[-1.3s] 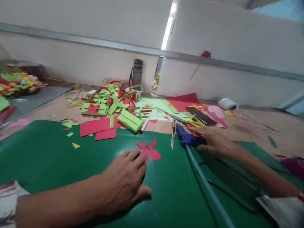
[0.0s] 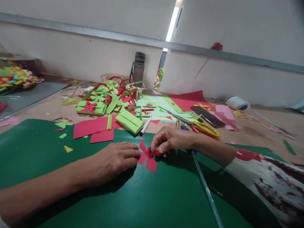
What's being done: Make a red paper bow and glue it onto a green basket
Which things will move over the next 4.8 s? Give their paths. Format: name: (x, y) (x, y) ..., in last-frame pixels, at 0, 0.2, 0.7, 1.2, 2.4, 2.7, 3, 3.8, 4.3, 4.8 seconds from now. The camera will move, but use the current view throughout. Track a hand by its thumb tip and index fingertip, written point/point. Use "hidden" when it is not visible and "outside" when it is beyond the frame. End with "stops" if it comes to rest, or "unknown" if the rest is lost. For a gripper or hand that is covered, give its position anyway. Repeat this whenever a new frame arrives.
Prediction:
left hand: (136, 164)/(140, 169) (134, 162)/(139, 169) (133, 162)/(137, 169) (139, 169)/(139, 169) (141, 173)/(142, 166) (141, 173)/(143, 167) (142, 173)/(144, 166) (145, 172)/(148, 163) (143, 164)/(148, 163) (141, 155)/(151, 157)

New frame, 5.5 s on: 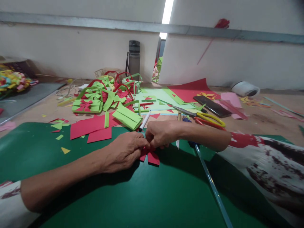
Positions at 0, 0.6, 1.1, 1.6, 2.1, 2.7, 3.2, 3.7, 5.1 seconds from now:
left hand: (145, 147)/(147, 156) (147, 146)/(151, 154) (144, 147)/(148, 154) (143, 148)/(148, 155) (143, 147)/(150, 155) (142, 159)/(146, 161) (143, 160)/(144, 163) stops
right hand: (152, 149)/(152, 151) (165, 159)/(164, 156) (155, 156)/(156, 159) (156, 152)/(159, 158) (157, 152)/(155, 156) (156, 152)/(156, 158) (156, 151)/(156, 155) (156, 150)/(156, 155) (155, 150)/(154, 152)

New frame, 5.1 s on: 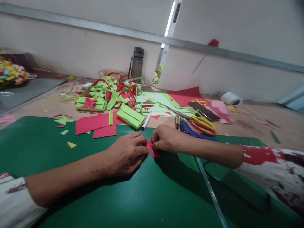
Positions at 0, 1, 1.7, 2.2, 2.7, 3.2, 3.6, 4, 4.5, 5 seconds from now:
left hand: (146, 155)/(148, 158) (147, 154)/(148, 158) (147, 154)/(149, 157) (147, 154)/(149, 157) (147, 154)/(149, 157) (148, 154)/(149, 157) (148, 155)/(147, 158) (148, 158)/(148, 159) (148, 167)/(146, 161) (143, 147)/(143, 149)
right hand: (158, 147)/(155, 149) (158, 146)/(155, 149) (157, 144)/(155, 149) (157, 143)/(156, 148) (156, 143)/(156, 148) (156, 143)/(156, 148) (162, 144)/(162, 148) (157, 147)/(159, 148) (163, 151)/(154, 156) (162, 152)/(151, 158)

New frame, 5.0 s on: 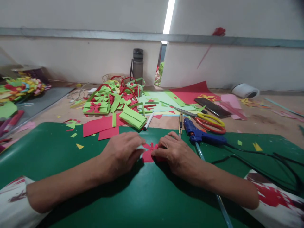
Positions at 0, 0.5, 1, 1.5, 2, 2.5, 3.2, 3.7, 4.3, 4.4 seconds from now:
red paper bow: (151, 151) (150, 152) (153, 155) (154, 156) (153, 155) (154, 156) (153, 156) (155, 155) (160, 157) (160, 155)
left hand: (143, 147)/(143, 149) (141, 135)/(139, 139) (145, 146)/(145, 149) (140, 148)/(142, 150) (148, 161)/(139, 163) (149, 167)/(140, 168) (152, 169)/(144, 169) (152, 170)/(150, 169) (155, 157)/(154, 167) (157, 154)/(154, 165)
right hand: (163, 152)/(153, 158) (164, 151)/(157, 157) (165, 149)/(161, 156) (161, 157)/(166, 162) (163, 150)/(163, 158) (164, 141)/(162, 147) (163, 170)/(160, 169) (164, 165)/(162, 166) (165, 160)/(164, 167) (164, 160)/(159, 162)

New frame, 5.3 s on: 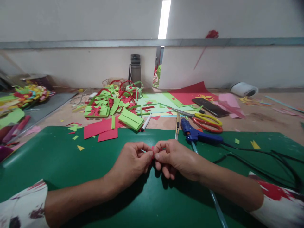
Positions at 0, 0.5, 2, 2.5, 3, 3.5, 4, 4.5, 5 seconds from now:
left hand: (156, 152)/(155, 158) (147, 155)/(149, 158) (153, 174)/(151, 170) (153, 174)/(151, 169) (153, 174)/(152, 169) stops
right hand: (154, 157)/(153, 156) (157, 161)/(158, 161) (158, 160)/(161, 165) (156, 160)/(159, 164) (161, 160)/(164, 166) (162, 161)/(164, 165) (162, 160)/(164, 166) (159, 160)/(161, 169) (160, 159)/(163, 168)

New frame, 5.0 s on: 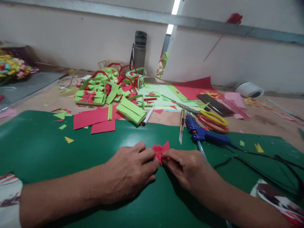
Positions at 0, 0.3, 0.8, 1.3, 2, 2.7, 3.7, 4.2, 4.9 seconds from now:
left hand: (155, 175)/(156, 167) (156, 174)/(157, 166) (156, 176)/(157, 166) (156, 176)/(156, 167) (156, 176)/(157, 166) (141, 154)/(145, 155) (159, 163)/(155, 169) (159, 162)/(161, 168) (153, 153)/(158, 154)
right hand: (164, 158)/(166, 168) (164, 158)/(167, 168) (164, 158)/(169, 170) (162, 158)/(169, 170) (170, 161)/(160, 164) (169, 161)/(162, 165) (167, 156)/(169, 166) (170, 167)/(166, 169) (167, 169)/(171, 175)

